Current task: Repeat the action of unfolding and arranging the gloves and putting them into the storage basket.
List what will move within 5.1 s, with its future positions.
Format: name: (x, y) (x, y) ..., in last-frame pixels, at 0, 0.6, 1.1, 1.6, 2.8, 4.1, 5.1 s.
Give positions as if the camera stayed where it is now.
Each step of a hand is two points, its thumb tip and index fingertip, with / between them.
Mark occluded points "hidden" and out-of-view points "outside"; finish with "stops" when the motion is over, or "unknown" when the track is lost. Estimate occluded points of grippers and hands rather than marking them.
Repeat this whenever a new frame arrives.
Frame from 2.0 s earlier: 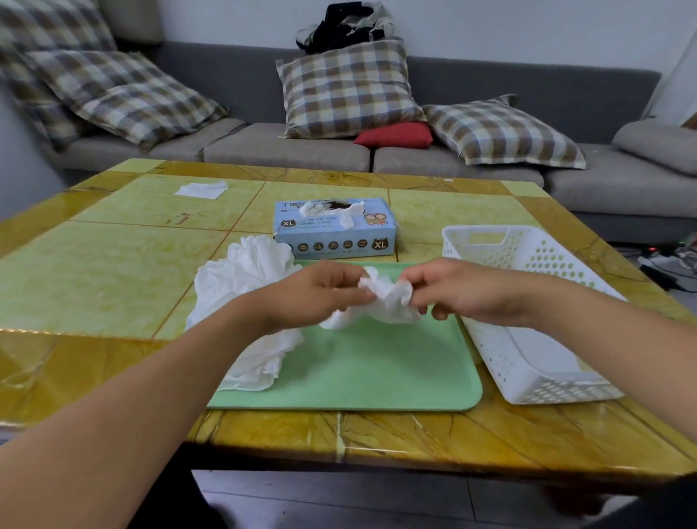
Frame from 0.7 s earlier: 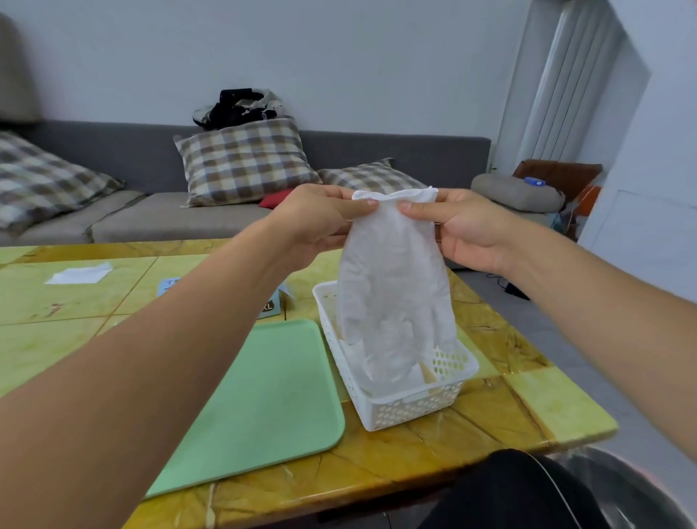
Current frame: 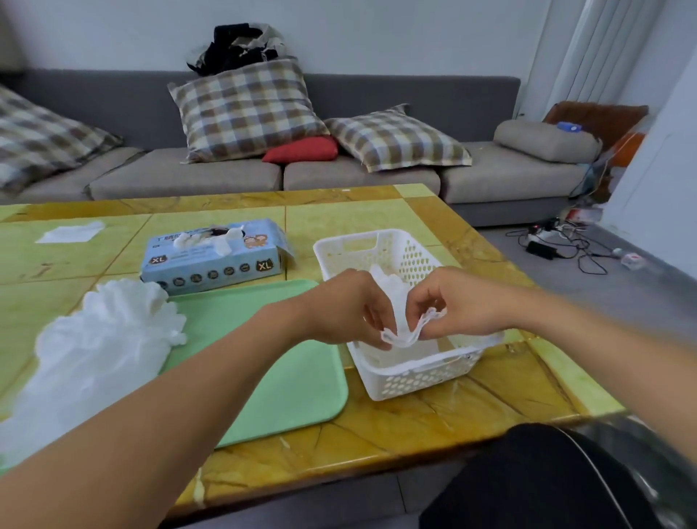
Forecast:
white disposable glove: (396, 305) (363, 286) stops
white disposable glove: hidden hidden hidden hidden (191, 381) (229, 290) (242, 320)
left hand: (386, 347)/(393, 335) (391, 317)/(392, 315) (370, 333)/(365, 319) (247, 273)/(254, 272) (115, 376)/(140, 303) (167, 274)/(195, 270) (224, 375)/(225, 365)
right hand: (416, 333)/(410, 331) (406, 334)/(389, 316) (393, 354)/(365, 281) (264, 280)/(267, 276) (204, 372)/(203, 393) (219, 230)/(208, 244) (259, 347)/(258, 348)

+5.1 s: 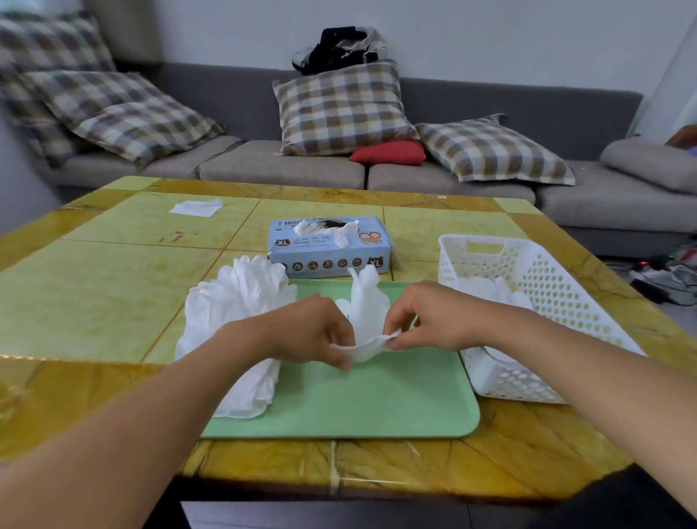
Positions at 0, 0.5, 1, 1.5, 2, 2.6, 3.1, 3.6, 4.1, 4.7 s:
white disposable glove: (367, 314) (367, 361) (370, 363) (372, 364) (376, 361) (364, 378) stops
white disposable glove: hidden hidden hidden hidden hidden hidden hidden (228, 341) (310, 325) (364, 306)
left hand: (350, 366)/(351, 356) (359, 346)/(348, 323) (357, 368)/(340, 331) (375, 358)/(366, 309) (383, 363)/(355, 302) (383, 362)/(349, 309) (281, 308)/(287, 290) (225, 299)/(218, 307) (234, 384)/(263, 309) (371, 253)/(382, 256)
right hand: (387, 345)/(386, 346) (393, 319)/(398, 318) (385, 317)/(379, 303) (376, 315)/(385, 290) (388, 300)/(385, 273) (395, 294)/(374, 272) (282, 344)/(282, 312) (243, 356)/(246, 361) (323, 253)/(300, 268) (379, 262)/(354, 255)

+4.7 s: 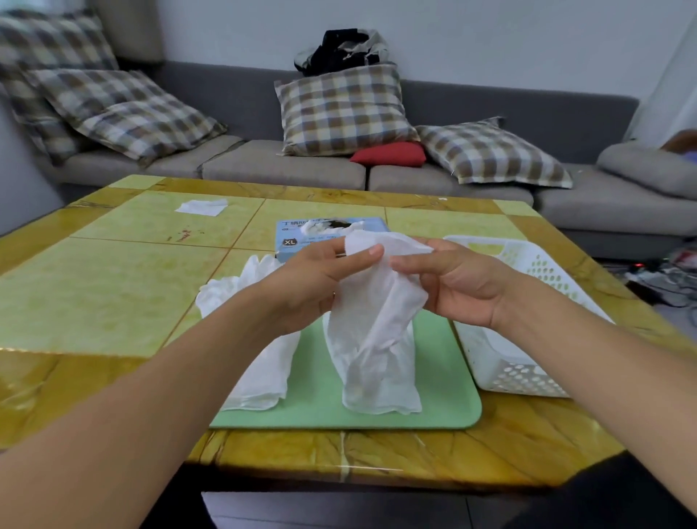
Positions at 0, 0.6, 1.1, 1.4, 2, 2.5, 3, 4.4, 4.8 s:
white disposable glove: (387, 387) (387, 387) (387, 387) (387, 387) (387, 387) (387, 387) (395, 297) (559, 253) (537, 248)
white disposable glove: (374, 303) (371, 320) (376, 277) (376, 246) (376, 325) (377, 338) (387, 291) (538, 251) (525, 247)
left hand: (381, 253)/(390, 256) (363, 268)/(371, 273) (360, 224)/(364, 230) (361, 269)/(366, 261) (353, 374)/(359, 363) (363, 412)/(359, 382) (380, 243)/(388, 241) (549, 163)/(544, 171) (522, 239)/(519, 239)
right hand: (389, 262)/(364, 254) (392, 281)/(367, 269) (387, 244)/(388, 234) (386, 283)/(387, 270) (397, 376)/(384, 365) (392, 402)/(389, 384) (414, 236)/(390, 244) (577, 169)/(566, 168) (549, 256)/(544, 249)

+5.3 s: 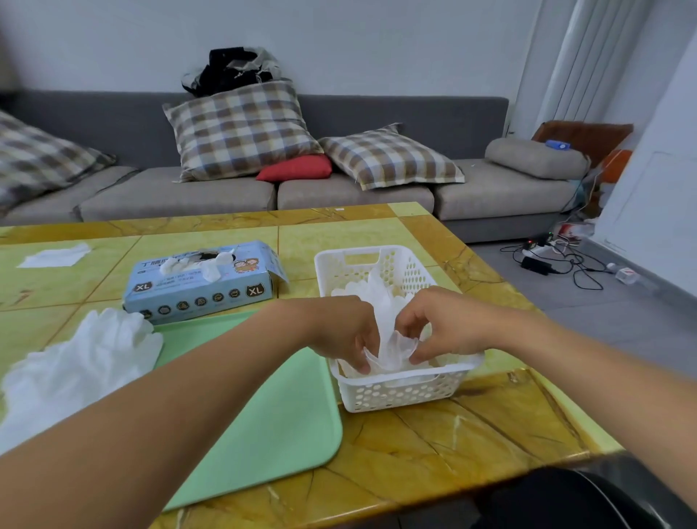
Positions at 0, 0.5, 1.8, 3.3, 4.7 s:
white disposable glove: (387, 325) (399, 345) hidden hidden hidden
white disposable glove: (387, 321) (372, 329) stops
white disposable glove: hidden hidden (46, 429) (184, 364) (208, 435)
left hand: (371, 368)/(378, 354) (378, 356)/(383, 359) (70, 371)/(75, 345) (167, 292)/(168, 276) (93, 334)/(100, 326)
right hand: (411, 360)/(406, 345) (382, 332)/(383, 321) (84, 444)/(64, 395) (208, 306)/(203, 304) (161, 392)/(166, 368)

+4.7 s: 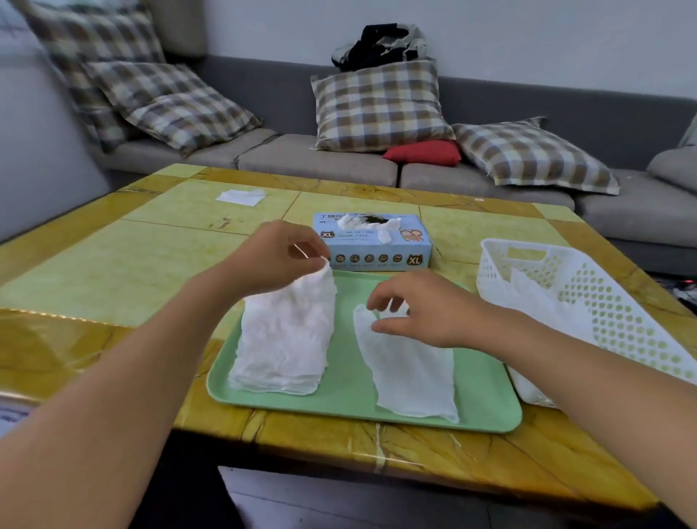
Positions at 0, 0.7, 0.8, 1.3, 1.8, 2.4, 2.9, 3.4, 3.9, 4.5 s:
white disposable glove: (289, 322) (288, 325) (300, 319) (317, 314) (401, 317) (420, 281) (426, 215) (411, 307) (413, 328) (408, 344)
left hand: (321, 263)/(326, 258) (281, 290)/(295, 292) (281, 291)/(299, 297) (287, 339)/(296, 265) (413, 266)/(416, 260) (425, 220)/(429, 215) (413, 215)/(415, 221) (399, 349)/(403, 343) (394, 382)/(396, 374) (382, 412)/(399, 388)
right hand: (370, 324)/(367, 306) (309, 321)/(303, 332) (321, 309)/(313, 327) (344, 298)/(333, 318) (403, 231)/(376, 253) (436, 234)/(419, 238) (431, 223)/(441, 238) (435, 339)/(425, 347) (442, 382)/(444, 385) (435, 401)/(422, 387)

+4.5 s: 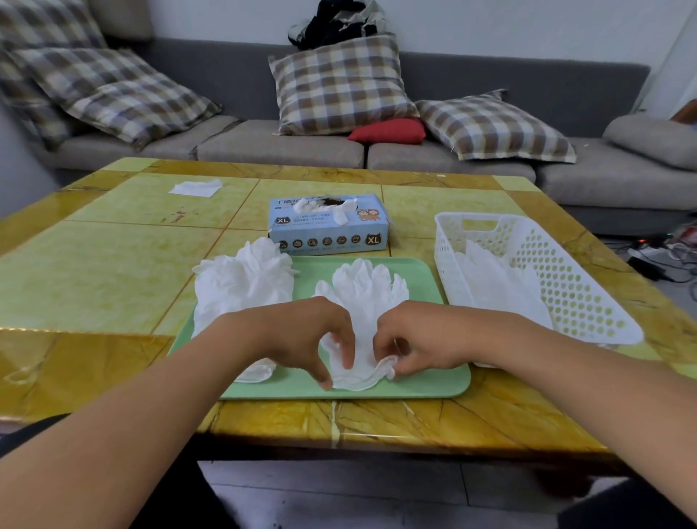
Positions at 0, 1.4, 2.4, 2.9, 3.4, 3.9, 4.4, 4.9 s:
white disposable glove: (363, 333) (572, 237) (527, 287) (508, 308) (508, 308) hidden hidden hidden
white disposable glove: (363, 322) (568, 231) (528, 282) (502, 281) stops
white disposable glove: hidden hidden hidden hidden hidden hidden (230, 309) (250, 283)
left hand: (338, 390)/(355, 365) (569, 120)/(561, 137) (493, 331)/(510, 336) (506, 330)/(494, 297) (501, 330)/(493, 291) (401, 254)/(407, 239) (221, 296)/(230, 266) (243, 240)/(252, 255)
right hand: (390, 375)/(379, 363) (615, 135)/(591, 134) (562, 340)/(533, 334) (502, 338)/(483, 273) (510, 339)/(484, 276) (427, 258)/(421, 233) (248, 330)/(238, 300) (293, 274)/(290, 294)

